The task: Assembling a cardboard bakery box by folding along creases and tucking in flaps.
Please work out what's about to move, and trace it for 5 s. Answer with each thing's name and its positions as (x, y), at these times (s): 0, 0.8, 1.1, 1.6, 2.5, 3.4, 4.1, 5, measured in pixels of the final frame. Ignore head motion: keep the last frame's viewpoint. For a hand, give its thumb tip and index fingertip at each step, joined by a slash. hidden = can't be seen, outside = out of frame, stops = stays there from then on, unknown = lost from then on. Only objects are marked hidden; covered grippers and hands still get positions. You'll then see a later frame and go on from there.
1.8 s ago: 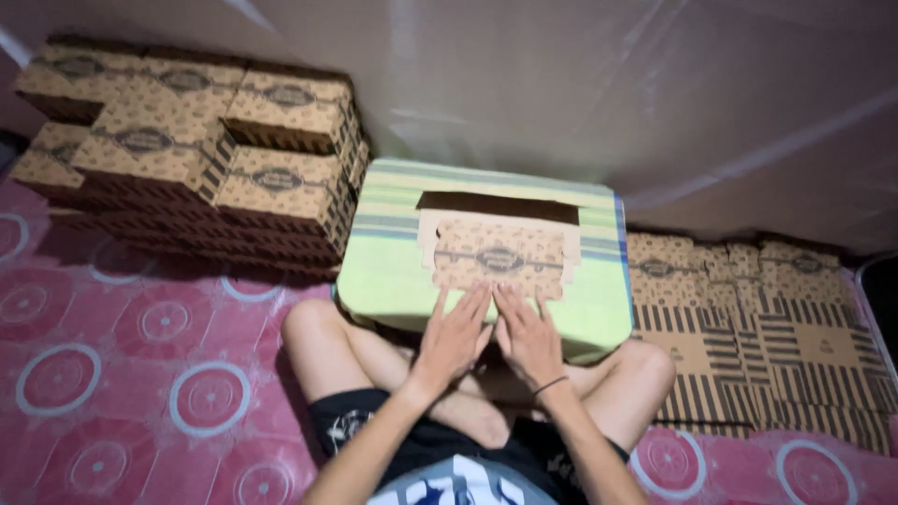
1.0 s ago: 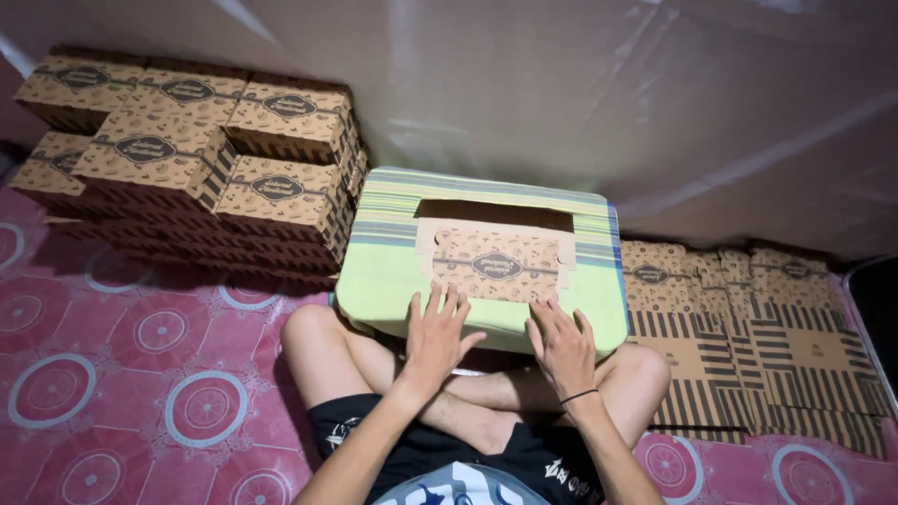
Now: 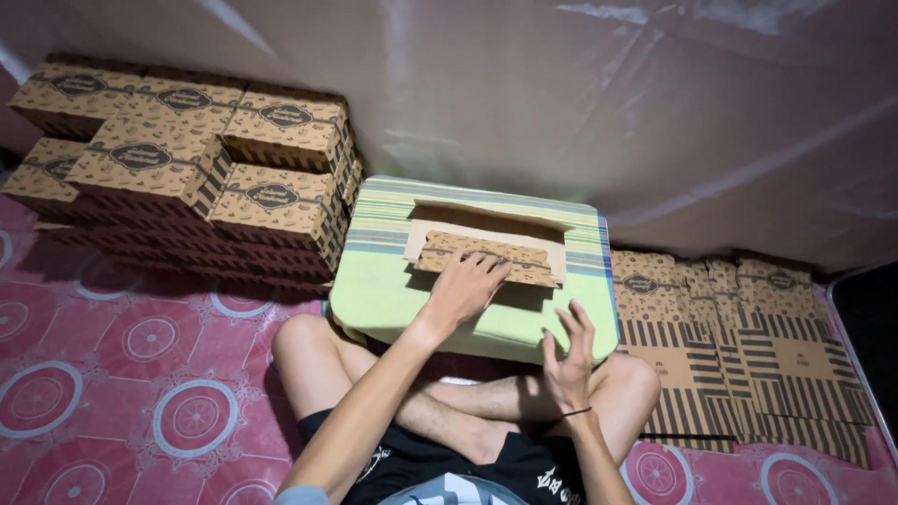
printed cardboard bakery box blank: (487, 250) (463, 289) (504, 263) (508, 276) (488, 273) (492, 260) (486, 264) (482, 255)
left hand: (502, 280)/(508, 267) (428, 309)/(427, 285) (438, 285)/(422, 263) (435, 288)/(416, 260) (394, 319)/(385, 274) (392, 280)/(363, 264) (467, 346)/(467, 348) (477, 305)/(486, 294)
right hand: (547, 332)/(557, 309) (539, 312)/(534, 301) (588, 321)/(590, 312) (600, 336)/(607, 320) (588, 355)/(584, 314) (579, 295)/(618, 287) (579, 287)/(614, 276) (545, 321)/(532, 297)

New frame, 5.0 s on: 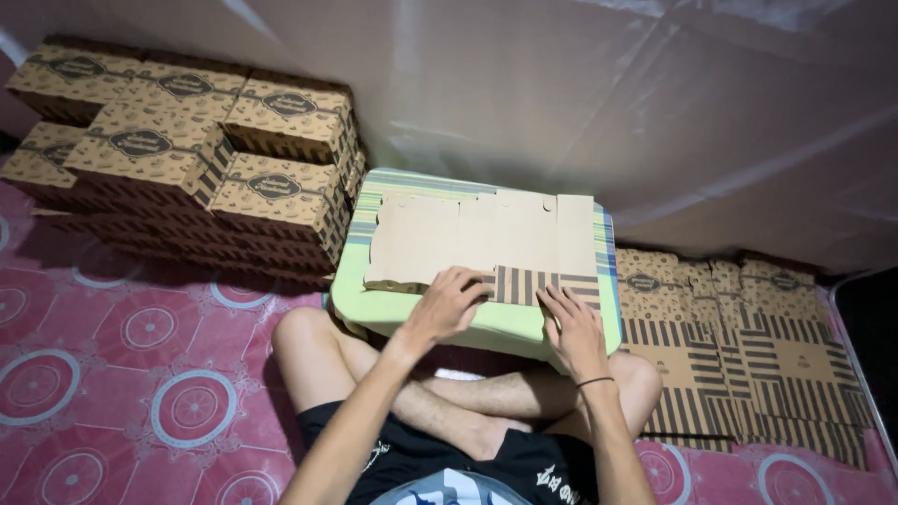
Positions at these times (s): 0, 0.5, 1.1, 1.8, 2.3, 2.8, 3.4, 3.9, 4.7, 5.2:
printed cardboard bakery box blank: (485, 250) (485, 246) (471, 252) (450, 248) (453, 246) (454, 247) (475, 253) (507, 258) (512, 260) (519, 258)
left hand: (480, 300)/(489, 289) (473, 293)/(474, 285) (500, 278)/(508, 280) (490, 286)/(496, 286) (495, 288)/(501, 291) (492, 290)/(500, 291) (491, 279)/(501, 281) (482, 285)/(491, 287) (491, 282)/(494, 282) (446, 271)/(452, 277)
right hand: (548, 317)/(535, 293) (537, 305)/(538, 288) (542, 287)/(525, 281) (569, 288)/(552, 286) (583, 295)/(569, 295) (555, 300)/(541, 285) (557, 302)/(540, 285) (561, 292)/(544, 295) (537, 280)/(512, 283) (548, 281)/(524, 283)

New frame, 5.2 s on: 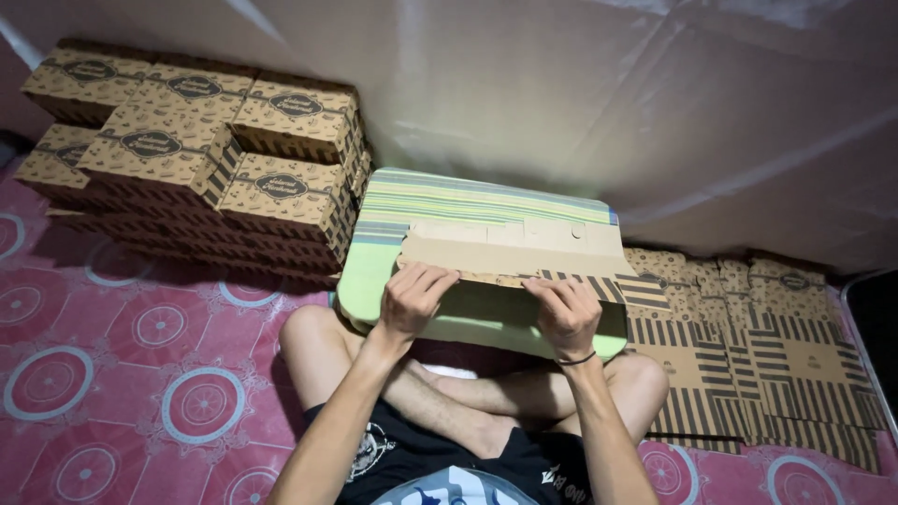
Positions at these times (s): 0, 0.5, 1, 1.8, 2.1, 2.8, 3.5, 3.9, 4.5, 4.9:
printed cardboard bakery box blank: (522, 260) (525, 259) (525, 261) (523, 261) (516, 259) (497, 263) (475, 255) (471, 253) (471, 256) (574, 289)
left hand: (450, 273)/(455, 279) (427, 259)/(431, 261) (410, 258)/(419, 264) (429, 268)/(440, 275) (470, 279)/(478, 278) (472, 278)/(484, 277) (471, 285)/(482, 283) (476, 279)/(490, 282) (539, 305)/(551, 308) (523, 297)/(528, 304)
right hand: (551, 283)/(527, 284) (555, 284)/(534, 284) (556, 285)/(533, 282) (542, 287)/(518, 284) (538, 282)/(517, 282) (513, 281)/(492, 280) (550, 289)/(533, 286) (591, 307)/(574, 298) (578, 313)/(559, 310) (601, 332)/(663, 331)

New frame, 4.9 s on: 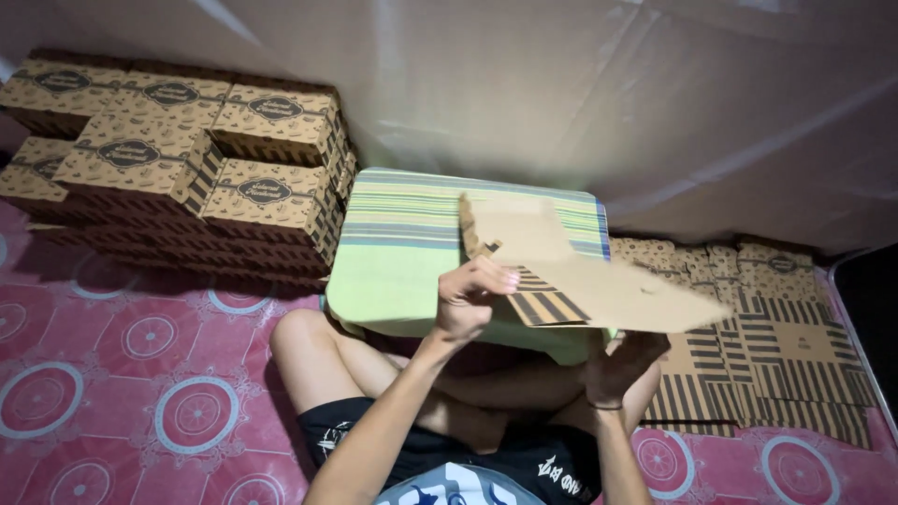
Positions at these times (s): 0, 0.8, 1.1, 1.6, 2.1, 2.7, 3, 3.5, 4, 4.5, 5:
printed cardboard bakery box blank: (561, 278) (539, 262) (535, 265) (539, 266) (542, 267) (541, 264) (539, 264) (527, 264) (499, 259) (479, 262) (465, 256)
left hand: (510, 288)/(515, 295) (481, 331)/(472, 334) (459, 293)/(467, 288) (436, 281)/(448, 277) (428, 276)/(438, 283) (436, 281)/(439, 281) (450, 276)/(446, 287) (471, 283)/(474, 291) (433, 279)/(440, 286) (451, 286)/(463, 293) (447, 279)/(452, 288)
right hand: (590, 320)/(652, 316) (538, 283)/(517, 279) (519, 282)/(499, 280) (514, 283)/(495, 281) (515, 282)/(495, 279) (515, 285)/(492, 281) (508, 283)/(483, 279) (495, 283)/(481, 287) (510, 282)/(493, 281) (496, 288)/(467, 281) (533, 289)/(513, 281)

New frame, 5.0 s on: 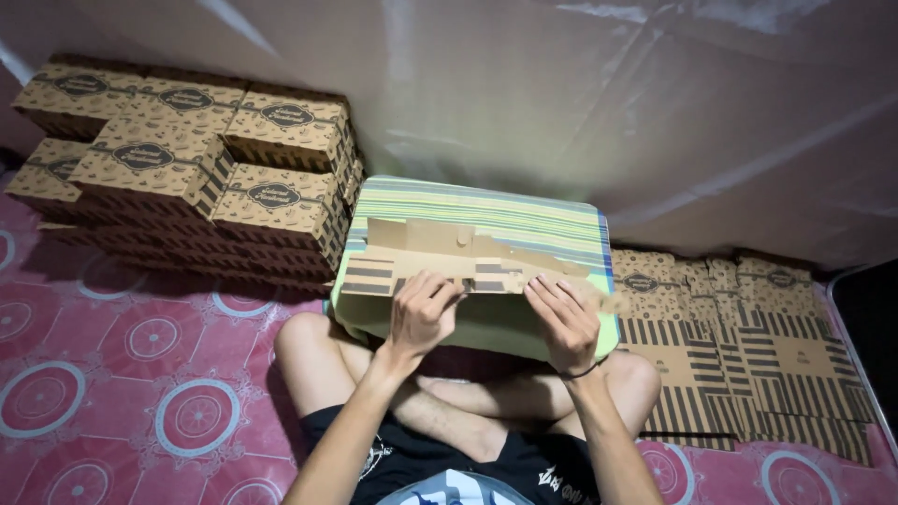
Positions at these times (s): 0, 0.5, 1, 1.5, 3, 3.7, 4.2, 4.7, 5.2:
printed cardboard bakery box blank: (474, 264) (476, 264) (474, 267) (470, 262) (470, 261) (476, 264) (486, 288) (507, 299) (500, 283)
left hand: (456, 286)/(460, 295) (492, 290)/(504, 292) (484, 302)/(498, 297) (478, 293)/(493, 294) (530, 306)/(528, 299) (501, 291)/(510, 297) (488, 321)/(496, 322) (539, 353)/(537, 341) (455, 318)/(430, 274)
right hand: (541, 298)/(522, 289) (544, 300)/(523, 292) (560, 298)/(542, 299) (598, 296)/(573, 295) (566, 303)/(546, 305) (603, 304)/(583, 305) (603, 297)/(604, 288) (564, 312)/(556, 313) (553, 272)/(573, 256)

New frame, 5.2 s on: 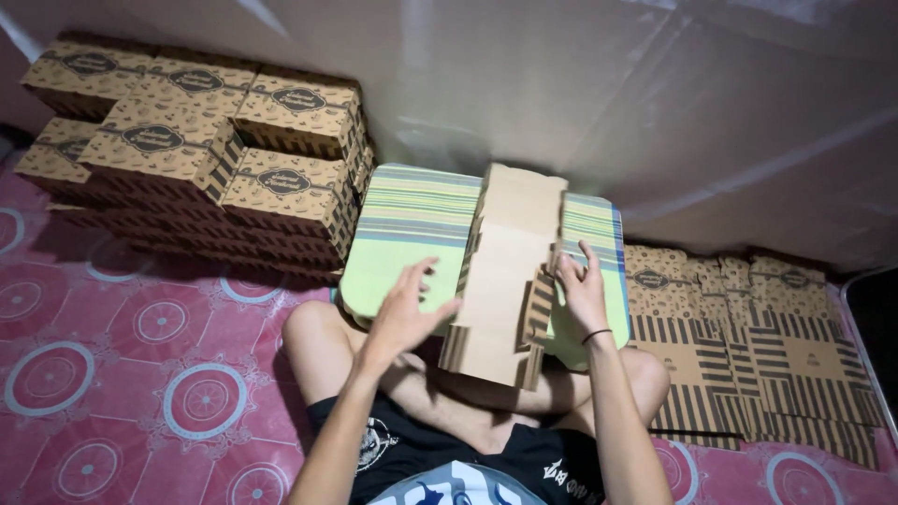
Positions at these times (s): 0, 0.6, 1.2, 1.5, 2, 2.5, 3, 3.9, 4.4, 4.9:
left hand: (462, 304)/(437, 259) (467, 311)/(452, 273) (437, 281)/(449, 269) (445, 279)/(453, 267) (443, 286)/(443, 264) (443, 290)/(443, 264) (446, 293)/(445, 264) (459, 344)/(453, 270) (458, 344)/(446, 263) (460, 315)/(447, 268)
right hand: (562, 258)/(584, 242) (562, 307)/(579, 271) (597, 303)/(585, 272) (589, 313)/(582, 282) (569, 337)/(567, 285) (575, 326)/(570, 285) (563, 321)/(571, 279) (547, 355)/(566, 282) (548, 371)/(578, 319) (554, 344)/(567, 309)

